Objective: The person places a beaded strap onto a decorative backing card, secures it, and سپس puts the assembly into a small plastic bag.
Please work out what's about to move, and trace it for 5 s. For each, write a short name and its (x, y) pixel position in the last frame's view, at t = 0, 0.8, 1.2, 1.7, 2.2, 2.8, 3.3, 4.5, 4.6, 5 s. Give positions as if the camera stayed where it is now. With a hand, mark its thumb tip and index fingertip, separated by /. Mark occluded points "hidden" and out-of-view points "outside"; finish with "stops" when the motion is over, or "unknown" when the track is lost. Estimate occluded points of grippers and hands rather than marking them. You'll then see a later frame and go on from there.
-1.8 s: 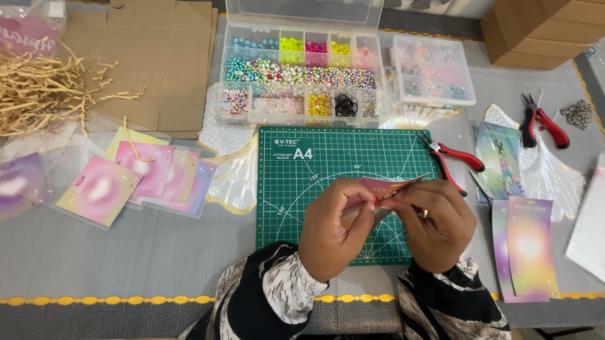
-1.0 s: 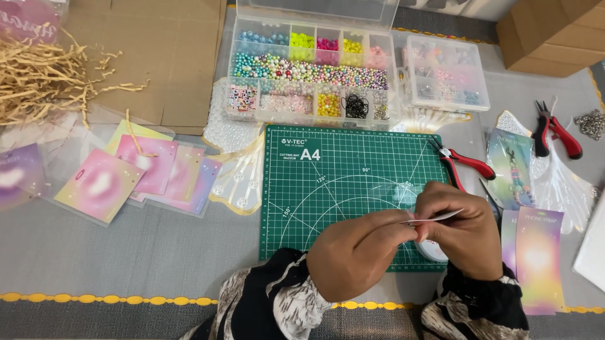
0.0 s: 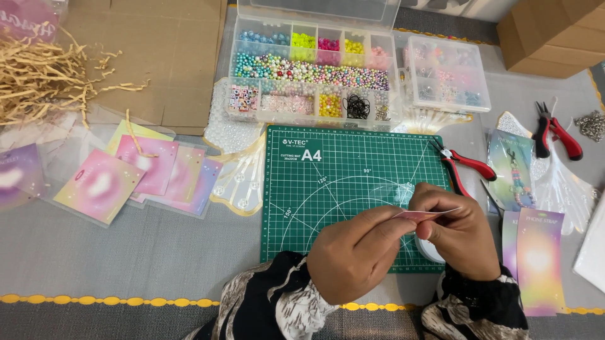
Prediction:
pink-orange backing card: (423, 214) (421, 212) (425, 215) (418, 207) (407, 206) (403, 202) (412, 205) (338, 207) (338, 207) (339, 215)
beaded strap with clasp: hidden hidden hidden (409, 232) (409, 231) hidden hidden (377, 205) (378, 205) (367, 199)
left hand: (404, 224)/(414, 221) (405, 217)/(414, 215) (404, 220)/(413, 216) (407, 217)/(408, 211) (405, 218)/(404, 210) (393, 215)/(389, 214) (393, 216)/(393, 211) (333, 174)/(333, 171) (337, 174)/(336, 170) (341, 178)/(345, 173)
right hand: (421, 229)/(412, 226) (421, 224)/(410, 224) (419, 224)/(413, 225) (418, 221)/(406, 214) (417, 221)/(408, 216) (402, 224)/(397, 214) (405, 225)/(403, 208) (388, 198)/(381, 181) (381, 197)/(375, 183) (359, 206)/(366, 198)

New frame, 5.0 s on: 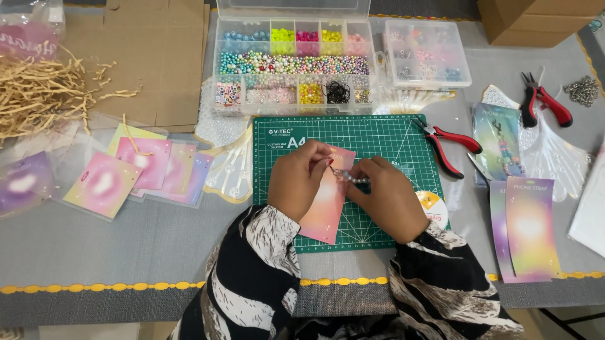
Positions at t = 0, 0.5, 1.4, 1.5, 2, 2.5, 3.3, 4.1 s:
beaded strap with clasp: (352, 178) (346, 173) (346, 163) (344, 160) (344, 160) (339, 162) (333, 157) (328, 166)
left hand: (325, 160)/(328, 154) (320, 160)/(326, 150) (318, 160)/(324, 147) (319, 159)/(325, 146) (319, 157)/(327, 148) (320, 159)/(325, 150) (317, 157)/(320, 148) (316, 159)/(317, 148)
right hand: (345, 185)/(352, 178) (341, 172)/(341, 166) (341, 169)/(337, 160) (339, 167)/(333, 155) (338, 162)/(327, 153) (336, 164)/(323, 151) (330, 158)/(325, 152) (330, 161)/(321, 154)

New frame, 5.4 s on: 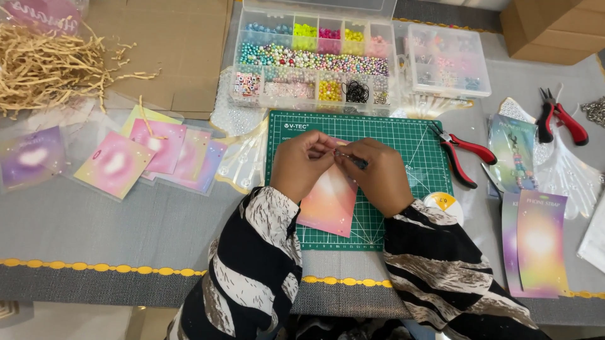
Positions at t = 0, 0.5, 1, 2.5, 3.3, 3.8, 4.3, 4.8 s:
beaded strap with clasp: (353, 159) (351, 167) (351, 168) (348, 170) (348, 169) (348, 171) (343, 168) (345, 165)
left hand: (333, 157)/(337, 146) (332, 156)/(335, 144) (332, 155)/(338, 146) (320, 152)/(331, 139) (326, 156)/(331, 147) (322, 154)/(333, 146) (326, 156)/(334, 136) (321, 157)/(328, 147)

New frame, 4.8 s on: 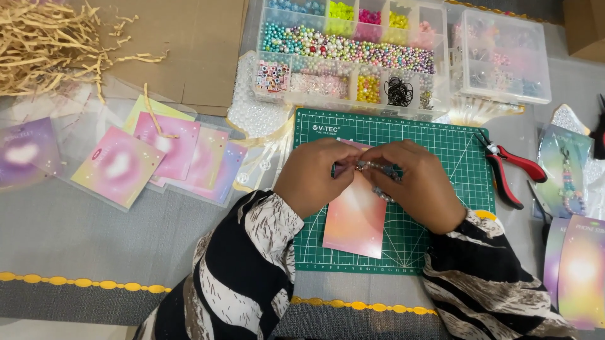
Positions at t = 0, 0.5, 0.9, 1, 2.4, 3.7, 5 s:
pink-orange backing card: (357, 202) (358, 202) (359, 203) (359, 202) (387, 200) (387, 200) (375, 198)
beaded strap with clasp: (380, 179) (383, 181) (385, 189) (385, 189) (376, 190) (413, 168) (382, 159)
left hand: (352, 168)/(361, 156) (354, 171)/(360, 161) (360, 174)/(363, 165) (359, 174)/(361, 166) (356, 173)/(355, 172) (348, 155)/(349, 150) (349, 155)/(356, 149)
right hand: (368, 171)/(362, 157) (370, 176)/(363, 162) (375, 180)/(369, 168) (374, 179)/(367, 166) (392, 213)/(382, 197) (449, 171)/(445, 169) (370, 160)/(363, 144)

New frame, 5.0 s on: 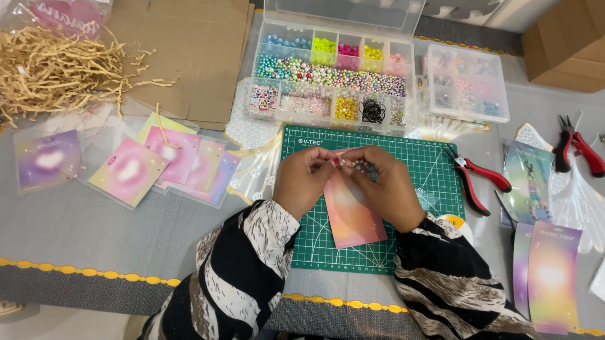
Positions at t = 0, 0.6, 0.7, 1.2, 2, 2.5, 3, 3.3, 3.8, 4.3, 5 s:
beaded strap with clasp: (359, 167) (355, 168) (353, 170) (354, 168) (343, 166) (330, 167) (337, 165) (342, 173) (350, 180) (341, 176) (345, 185)
left hand: (331, 164)/(338, 160) (330, 162)/(337, 157) (330, 161)/(337, 156) (331, 163)/(334, 151) (322, 171)/(327, 140) (322, 173)/(322, 130) (314, 163)/(321, 138) (339, 176)/(342, 162) (331, 173)/(340, 174) (329, 172)/(337, 165) (332, 187)/(349, 188)
right hand: (347, 167)/(340, 153) (343, 168)/(338, 159) (342, 171)/(337, 159) (346, 169)/(344, 160) (336, 171)/(337, 161) (332, 168)/(335, 166) (360, 166)/(355, 170) (360, 170)/(354, 174) (367, 171)/(362, 174) (374, 175)/(370, 177) (368, 171)/(366, 171)

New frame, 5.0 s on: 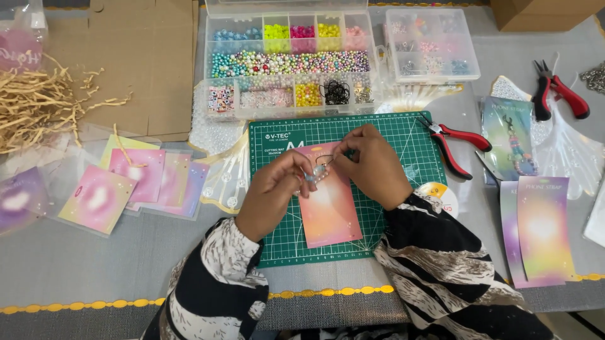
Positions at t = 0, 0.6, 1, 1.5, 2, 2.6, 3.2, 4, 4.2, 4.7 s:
pink-orange backing card: (325, 195) (328, 195) (328, 200) (340, 205) (346, 207) (428, 212) (428, 212) (428, 212) hidden hidden
beaded strap with clasp: (317, 174) (346, 198) (341, 199) (334, 217) (334, 217) (334, 217) (334, 217) hidden hidden hidden
clear plastic bags with pink seal strips: (596, 222) (596, 222) (596, 222) (596, 222) (603, 187) outside outside outside outside outside
purple-yellow phone strap card: (544, 228) (544, 228) (544, 228) (544, 228) (544, 228) (544, 228) (539, 239) outside stops
purple backing card: (512, 233) (512, 233) (512, 233) (512, 233) (512, 233) (512, 233) (489, 243) outside stops
left hand: (298, 180)/(315, 178) (362, 261)/(370, 233) (316, 229)/(314, 201) (325, 231)/(315, 184) (320, 227)/(299, 170) (348, 246)/(338, 192) (521, 210)/(499, 176) outside outside outside
right hand: (338, 156)/(338, 156) (352, 162)/(340, 153) (360, 227)/(354, 215) (504, 245)/(497, 213) outside outside outside outside outside outside

